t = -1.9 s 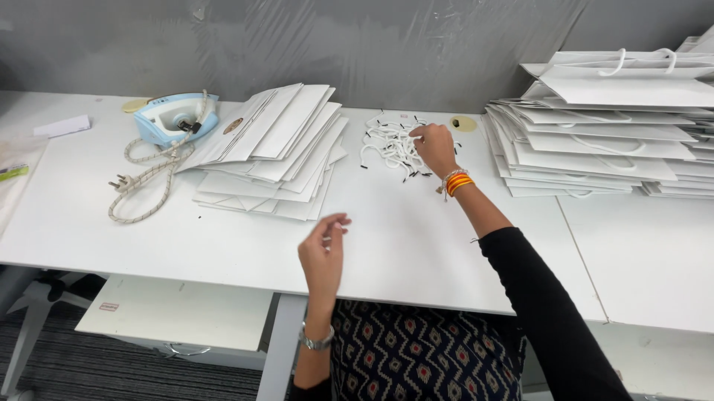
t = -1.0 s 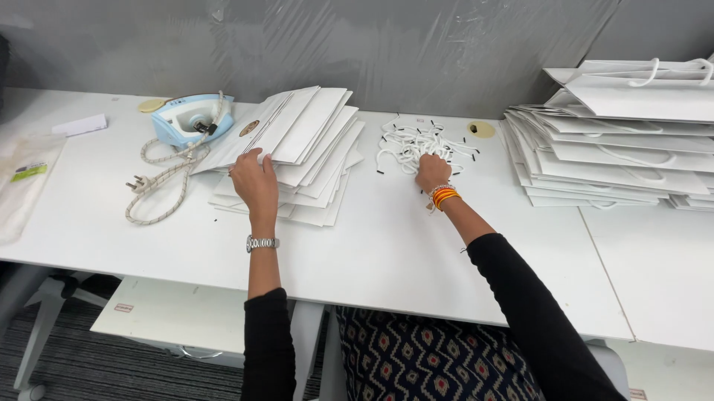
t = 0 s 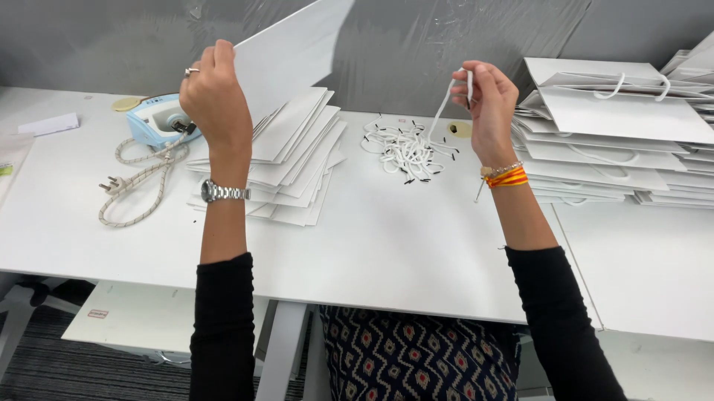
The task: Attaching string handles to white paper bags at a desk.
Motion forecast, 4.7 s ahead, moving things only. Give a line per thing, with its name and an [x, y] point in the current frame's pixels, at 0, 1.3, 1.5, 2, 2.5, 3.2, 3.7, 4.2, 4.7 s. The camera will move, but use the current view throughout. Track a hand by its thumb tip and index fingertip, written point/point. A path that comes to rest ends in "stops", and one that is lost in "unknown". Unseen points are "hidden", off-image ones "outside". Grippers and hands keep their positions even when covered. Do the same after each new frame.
white paper bag with round logo: [284, 58] [439, 264] [438, 261] [437, 261] [433, 257] [438, 259] [436, 258] [432, 256] [423, 242]
white string handle with black tips: [448, 95] [455, 254] [458, 251] [457, 250] [459, 249] [462, 249] [454, 249] [472, 226] [486, 223]
left hand: [220, 56]/[224, 60] [388, 279]/[394, 267] [387, 276]/[394, 263] [384, 274]/[391, 260] [384, 276]/[390, 257] [407, 252]/[408, 256] [409, 260]/[405, 259] [407, 258]/[400, 256] [393, 235]/[382, 224]
right hand: [477, 71]/[465, 66] [407, 245]/[399, 243] [403, 249]/[404, 250] [407, 247]/[402, 243] [409, 241]/[403, 240] [410, 247]/[408, 244] [420, 237]/[417, 237] [518, 215]/[514, 211] [586, 216]/[578, 209]

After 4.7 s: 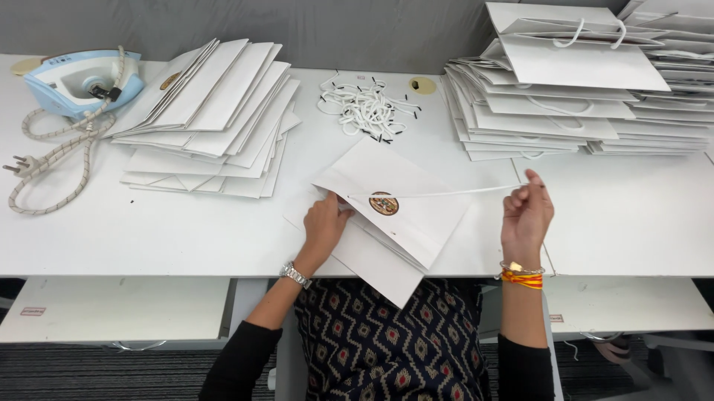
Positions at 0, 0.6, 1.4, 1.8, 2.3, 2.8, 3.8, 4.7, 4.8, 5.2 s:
white paper bag with round logo: [383, 217] [375, 212] [377, 208] [376, 208] [378, 211] [375, 217] [365, 215] [370, 216] [374, 214] [364, 219]
white string handle with black tips: [446, 193] [377, 190] [383, 189] [378, 192] [383, 193] [419, 199] [389, 197] stops
white string handle with black tips: hidden hidden hidden hidden hidden hidden [380, 135] [437, 40] [435, 39] [421, 97]
left hand: [352, 210]/[340, 200] [371, 228]/[376, 230] [382, 228]/[384, 220] [381, 228]/[384, 220] [386, 235]/[387, 229] [372, 231]/[380, 229] [367, 228]/[371, 228] [370, 213]/[359, 215] [372, 220]/[355, 218] [330, 214]/[335, 207]
right hand: [541, 180]/[534, 173] [386, 214]/[379, 212] [398, 225]/[388, 221] [392, 224]/[390, 216] [398, 216]/[396, 215] [453, 203]/[453, 197] [386, 145]/[385, 142] outside outside [470, 2]/[466, 14]

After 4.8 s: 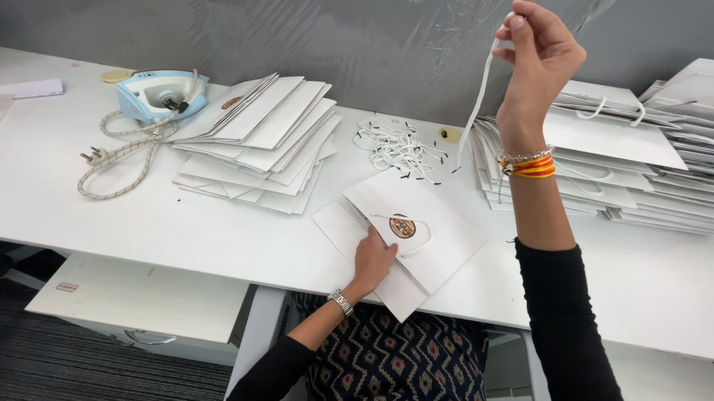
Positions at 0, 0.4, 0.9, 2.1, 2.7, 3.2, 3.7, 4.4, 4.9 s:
white paper bag with round logo: [399, 238] [390, 242] [394, 248] [409, 252] [401, 250] [398, 243] stops
white string handle with black tips: [482, 89] [462, 136] [471, 180] [460, 224] [469, 256] [464, 258] [463, 281] [442, 283] [442, 279]
left hand: [397, 244]/[381, 240] [359, 232]/[366, 226] [372, 234]/[375, 228] [395, 249]/[408, 228] [389, 253]/[392, 249] [392, 278]/[413, 262] [409, 258]/[392, 256] [406, 261]/[401, 256] [402, 258]/[397, 259]
right hand: [517, 17]/[516, 5] [517, 62]/[512, 71] [453, 150]/[446, 150] [458, 213]/[455, 213] [426, 249]/[427, 249] [430, 273]/[427, 276] [477, 264]/[470, 251] [417, 251]/[412, 248] [417, 255]/[413, 251]

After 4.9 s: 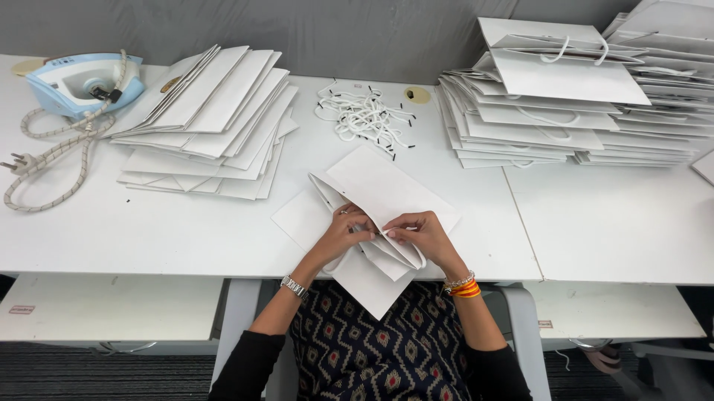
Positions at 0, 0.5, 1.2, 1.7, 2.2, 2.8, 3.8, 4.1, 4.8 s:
white string handle with black tips: [417, 254] [431, 243] [471, 211] [373, 216] [366, 209] [363, 210] [366, 213] [367, 209] [389, 180]
left hand: [375, 238]/[370, 240] [374, 234]/[376, 230] [353, 201]/[339, 188] [343, 205]/[344, 194] [344, 202]/[340, 188] [342, 201]/[347, 199] [345, 201]/[355, 207] [346, 202]/[353, 216] [351, 201]/[362, 214]
right hand: [390, 233]/[385, 229] [432, 234]/[430, 229] [549, 196]/[539, 183] [361, 195]/[348, 188] [351, 186]/[343, 183] [354, 191]/[344, 187] [357, 197]/[344, 196] [355, 193]/[349, 193] [382, 172]/[378, 169]

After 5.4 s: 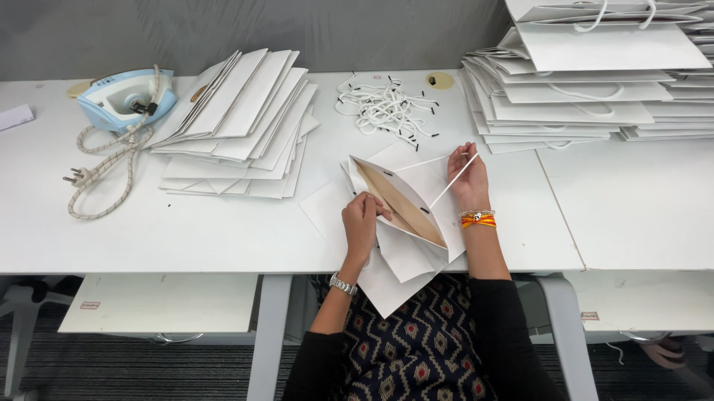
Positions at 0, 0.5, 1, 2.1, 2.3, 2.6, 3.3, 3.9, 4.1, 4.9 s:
white paper bag with round logo: [393, 228] [394, 229] [392, 229] outside [610, 28] [586, 30] [578, 27] stops
white string handle with black tips: [460, 165] [463, 164] [435, 188] hidden hidden hidden hidden hidden hidden hidden
left hand: [370, 195]/[382, 207] [376, 197]/[386, 206] [367, 199]/[368, 191] [339, 214]/[348, 208] [339, 213]/[348, 209] [341, 215]/[351, 211] [345, 217]/[356, 214] [347, 218]/[359, 213] [320, 197]/[330, 193] [171, 132]/[168, 126]
right hand: [473, 143]/[467, 145] [473, 145]/[471, 148] [469, 162]/[466, 161] [631, 14]/[627, 26] [602, 56]/[610, 61] [593, 50]/[593, 55] [497, 162]/[494, 176] [467, 218]/[469, 218] [469, 221]/[471, 221] [475, 226]/[478, 226]

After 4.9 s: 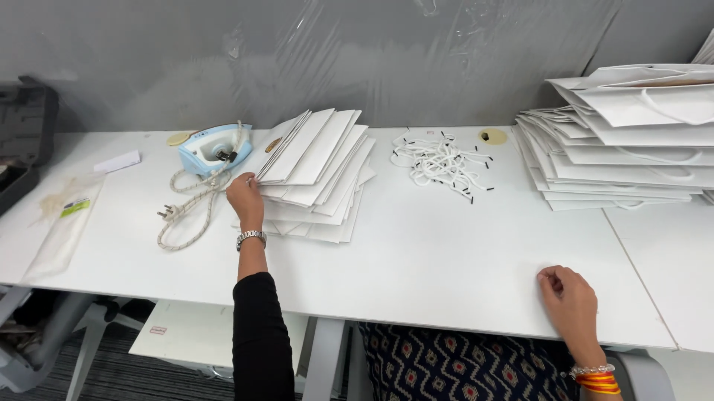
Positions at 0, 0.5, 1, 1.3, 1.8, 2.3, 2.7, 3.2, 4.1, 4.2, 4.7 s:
second white paper bag with round logo: [276, 147] [281, 148] [278, 151] [305, 144] [429, 284] [461, 274] stops
left hand: [255, 176]/[253, 171] [255, 176]/[254, 171] [232, 163]/[235, 164] [237, 165]/[243, 162] [355, 264]/[359, 263] [391, 284]/[388, 275] [397, 270]/[394, 268] [465, 188]/[474, 179] [464, 199]/[460, 193] stops
right hand: [542, 277]/[545, 277] [542, 278]/[546, 277] [535, 283]/[538, 283] [534, 280]/[536, 279] [541, 272]/[543, 272] [541, 271]/[542, 271] [540, 269]/[541, 267] [544, 266]/[544, 264] stops

